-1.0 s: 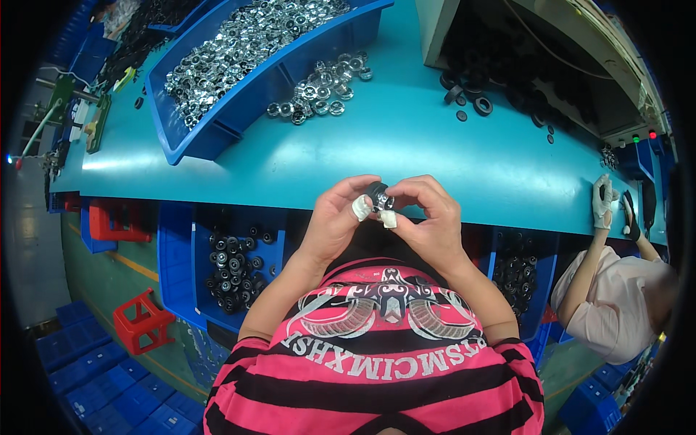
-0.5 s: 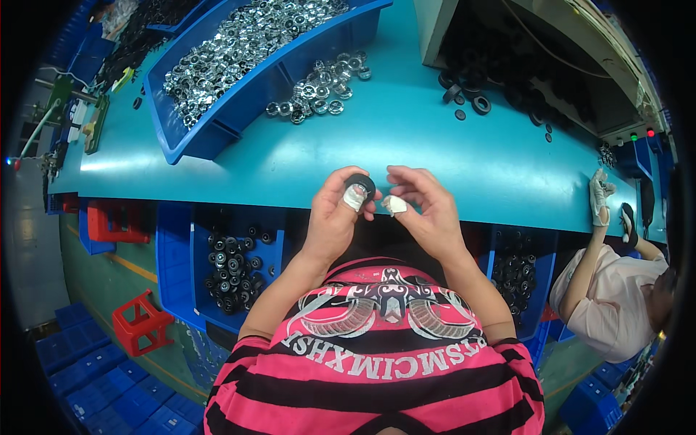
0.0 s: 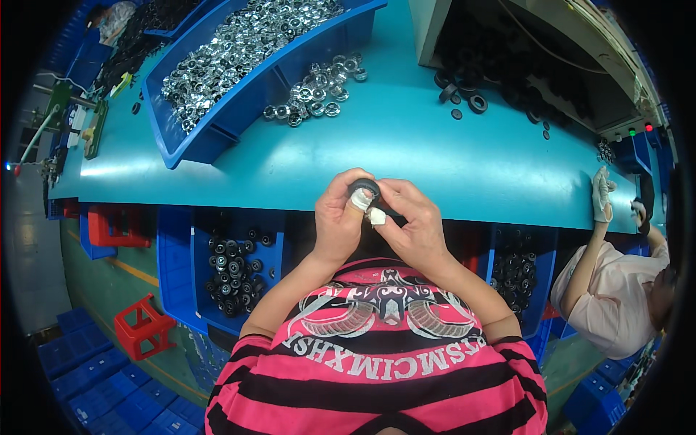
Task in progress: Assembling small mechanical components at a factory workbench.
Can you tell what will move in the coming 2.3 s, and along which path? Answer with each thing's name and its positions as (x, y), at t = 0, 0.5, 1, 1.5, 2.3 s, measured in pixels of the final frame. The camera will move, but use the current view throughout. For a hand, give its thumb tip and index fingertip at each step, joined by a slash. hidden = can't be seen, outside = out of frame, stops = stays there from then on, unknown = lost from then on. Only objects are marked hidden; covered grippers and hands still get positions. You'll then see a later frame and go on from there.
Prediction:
left hand: (370, 192)/(371, 178) (376, 186)/(379, 168) (369, 182)/(380, 172) (377, 186)/(380, 167) (376, 192)/(380, 174)
right hand: (374, 216)/(373, 186) (384, 207)/(378, 175) (381, 212)/(373, 183) (388, 195)/(380, 179) (389, 192)/(381, 181)

